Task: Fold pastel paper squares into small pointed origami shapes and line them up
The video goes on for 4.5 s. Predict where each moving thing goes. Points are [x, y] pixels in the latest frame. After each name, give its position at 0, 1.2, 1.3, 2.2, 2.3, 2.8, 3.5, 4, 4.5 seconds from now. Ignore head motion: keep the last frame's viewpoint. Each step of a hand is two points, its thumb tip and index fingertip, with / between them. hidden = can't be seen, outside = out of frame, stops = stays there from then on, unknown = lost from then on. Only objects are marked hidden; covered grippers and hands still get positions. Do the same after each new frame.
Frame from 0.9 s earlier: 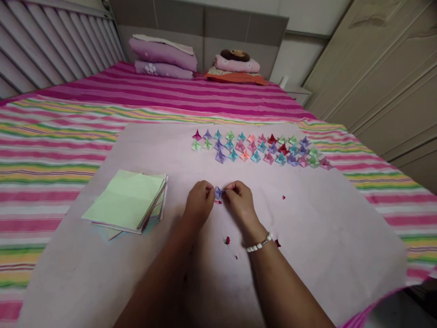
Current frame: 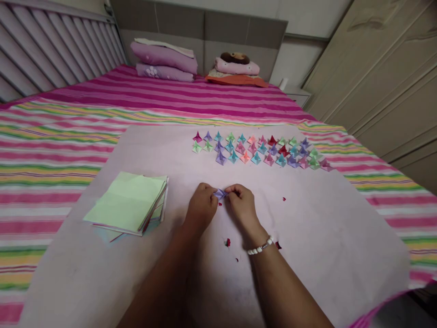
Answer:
small purple origami shape: [220, 194] [219, 178] [215, 172] [201, 161] stops
left hand: [212, 195]/[219, 191] [189, 179]/[193, 170] [187, 179]/[190, 170] [190, 180]/[192, 171] [192, 177]/[195, 171] [206, 185]/[208, 179] stops
right hand: [231, 194]/[225, 193] [221, 185]/[219, 186] [219, 179]/[216, 179] [197, 158]/[199, 156] [181, 162]/[181, 161] [125, 240]/[125, 223] [129, 228]/[130, 223] [122, 230]/[128, 220] [107, 229]/[117, 216]

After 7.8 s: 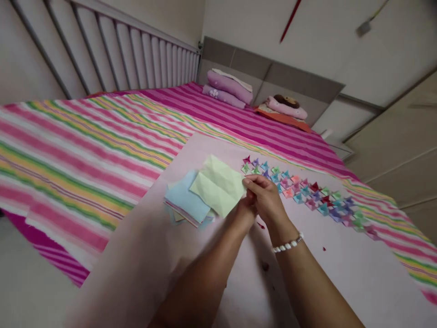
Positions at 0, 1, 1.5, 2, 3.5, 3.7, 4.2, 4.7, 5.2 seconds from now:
pale green paper square: [218, 185] hidden hidden hidden [280, 213] [289, 212] [273, 204] [267, 209] [270, 210]
pale yellow paper square: hidden [273, 202] [268, 195] [267, 194] [212, 186] [230, 193] stops
left hand: [253, 189]/[256, 188] [273, 196]/[266, 186] [259, 193]/[257, 184] [258, 193]/[256, 183] [202, 174]/[181, 157] [213, 179]/[187, 157] [258, 192]/[265, 187] [266, 200]/[262, 196] [278, 210]/[267, 197]
right hand: [245, 179]/[246, 180] [298, 213]/[300, 208] [322, 222]/[311, 226] [328, 273]/[318, 271] [294, 218]/[285, 217] [296, 219]/[288, 219] [277, 225]/[275, 220] [285, 220]/[290, 204] [288, 217]/[285, 208]

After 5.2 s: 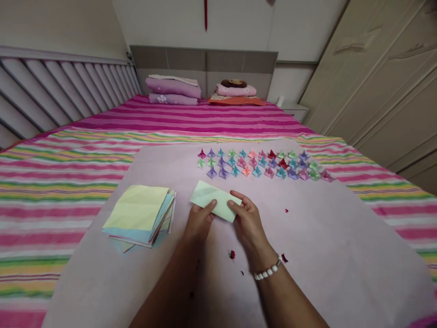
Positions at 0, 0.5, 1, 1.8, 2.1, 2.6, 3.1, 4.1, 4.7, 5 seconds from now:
pale green paper square: [215, 200] [210, 199] [211, 195] [227, 200] [231, 201] [230, 203] [227, 205] [221, 210] [230, 208] [229, 209]
left hand: [219, 199]/[214, 188] [209, 195]/[207, 186] [214, 197]/[217, 194] [226, 208]/[214, 189] [225, 209]/[222, 192] [227, 210]/[221, 189] [223, 204]/[221, 205] [220, 198]/[227, 206] [225, 204]/[221, 195] [229, 210]/[223, 198]
right hand: [229, 201]/[231, 192] [223, 212]/[219, 199] [223, 206]/[225, 206] [229, 202]/[229, 201] [232, 199]/[232, 197] [237, 195]/[236, 198] [225, 207]/[227, 196] [229, 203]/[226, 201] stops

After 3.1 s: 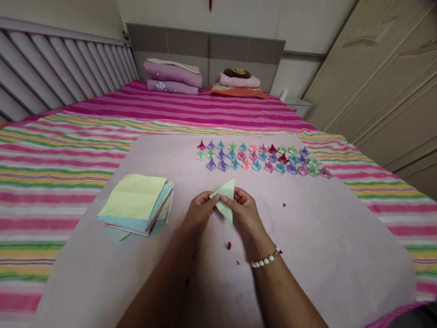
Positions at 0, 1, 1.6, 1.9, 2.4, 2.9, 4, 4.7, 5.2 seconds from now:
pale green paper square: [225, 197] [219, 201] [228, 200] [227, 201] [216, 201] [220, 206] [223, 193] [219, 195] [222, 191]
left hand: [221, 195]/[220, 197] [219, 190]/[225, 198] [224, 196]/[219, 187] [227, 202]/[222, 190] [219, 203]/[216, 188] [217, 205]/[218, 192] [222, 196]/[220, 197] [208, 186]/[215, 185] [223, 196]/[222, 194]
right hand: [223, 198]/[226, 188] [228, 195]/[225, 193] [225, 196]/[226, 193] [227, 198]/[224, 194] [226, 202]/[215, 196] [229, 200]/[220, 194] [228, 194]/[230, 195] [217, 203]/[225, 209] [225, 195]/[230, 201]

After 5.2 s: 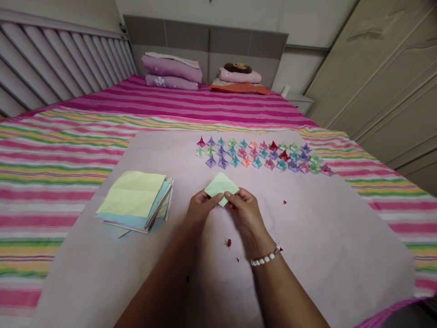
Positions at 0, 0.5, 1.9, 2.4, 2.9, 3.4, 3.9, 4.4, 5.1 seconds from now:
left hand: [223, 193]/[223, 191] [224, 195]/[223, 193] [222, 195]/[204, 175] [223, 199]/[216, 179] [223, 196]/[223, 189] [223, 199]/[224, 188] [213, 188]/[219, 188] [223, 197]/[220, 187] [221, 195]/[219, 193]
right hand: [225, 192]/[230, 198] [229, 193]/[231, 183] [230, 193]/[229, 187] [230, 195]/[229, 189] [228, 194]/[231, 177] [229, 196]/[229, 192] [234, 197]/[227, 192] [227, 195]/[227, 189] [225, 196]/[226, 191]

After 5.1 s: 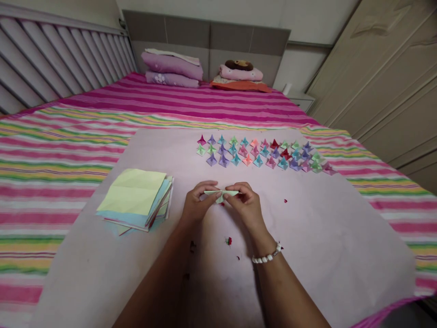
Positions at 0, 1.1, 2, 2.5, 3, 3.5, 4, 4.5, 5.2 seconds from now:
pale green paper square: [221, 193] [225, 196] [226, 197] [229, 200] [226, 199] [227, 195] [229, 193] stops
left hand: [222, 193]/[220, 192] [221, 190]/[224, 186] [221, 192]/[217, 191] [224, 194]/[224, 192] [225, 194]/[224, 192] [230, 200]/[220, 192] [229, 197]/[227, 195] [227, 197]/[223, 195] [224, 196]/[228, 186]
right hand: [225, 195]/[227, 190] [230, 187]/[227, 192] [229, 189]/[227, 190] [231, 191]/[229, 187] [225, 194]/[225, 187] [230, 193]/[230, 186] stops

